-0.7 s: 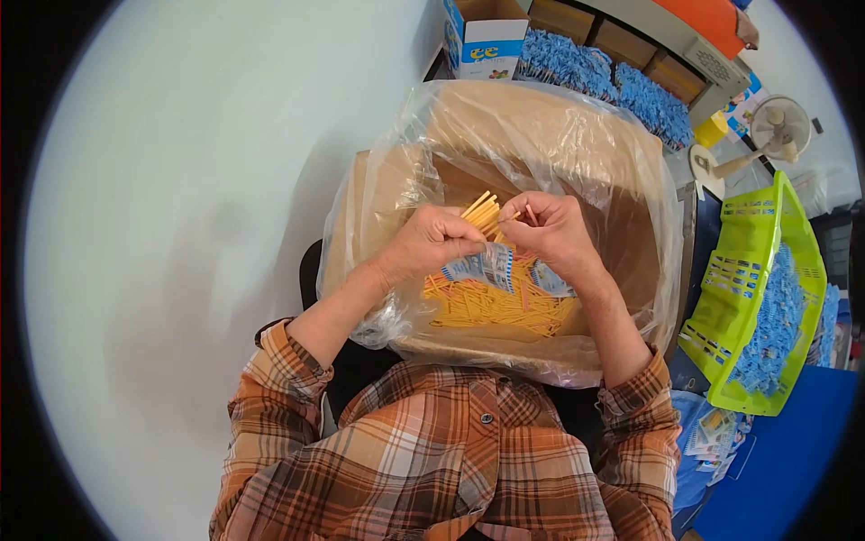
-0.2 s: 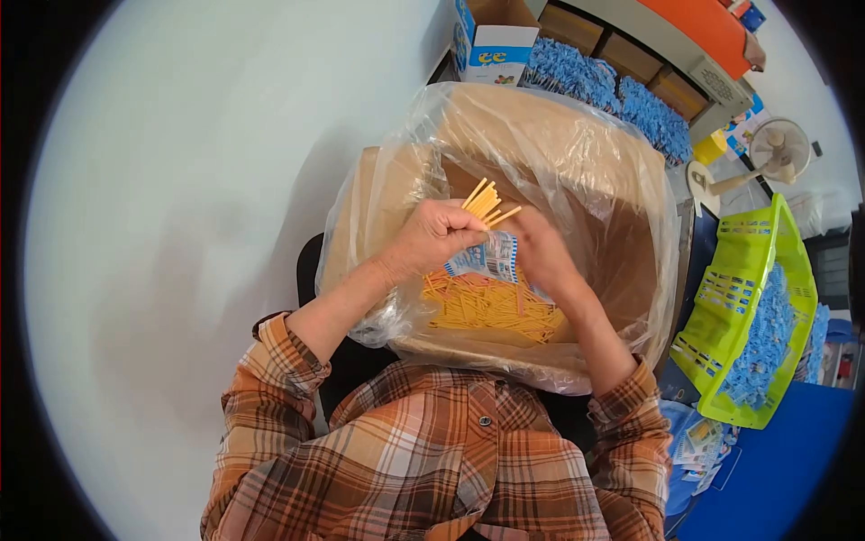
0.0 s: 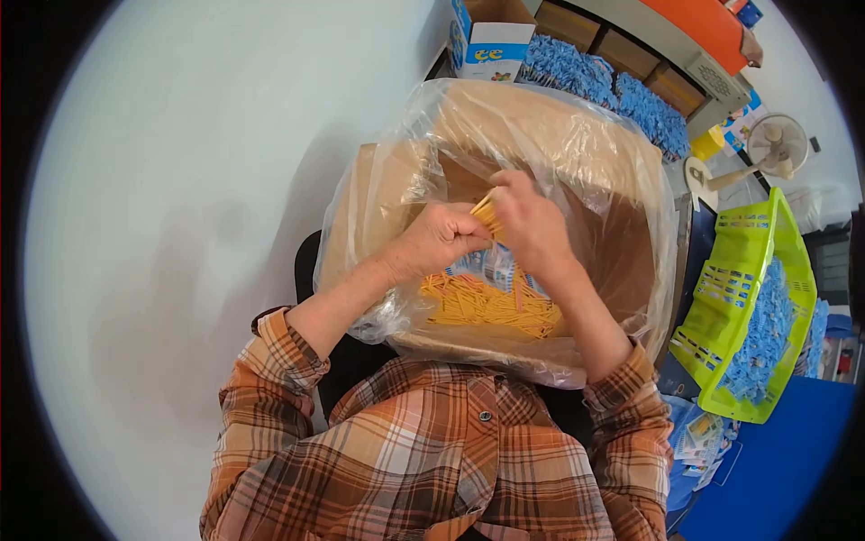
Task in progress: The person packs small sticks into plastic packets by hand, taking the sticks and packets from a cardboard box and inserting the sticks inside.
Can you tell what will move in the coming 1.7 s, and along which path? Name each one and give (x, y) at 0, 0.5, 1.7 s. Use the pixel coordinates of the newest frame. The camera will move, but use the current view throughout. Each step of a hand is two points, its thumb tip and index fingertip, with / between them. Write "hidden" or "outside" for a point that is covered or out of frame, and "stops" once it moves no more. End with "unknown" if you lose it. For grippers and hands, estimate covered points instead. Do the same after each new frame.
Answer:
bunch of yellow sticks: (487, 214) (558, 181) (566, 226)
clear plastic packet with blue print: (485, 265) (504, 248) (550, 238)
left hand: (485, 247)/(487, 244) (499, 238)/(498, 239) (539, 233)/(545, 232)
right hand: (499, 193)/(504, 183) (556, 152)/(562, 168) (576, 205)/(585, 200)

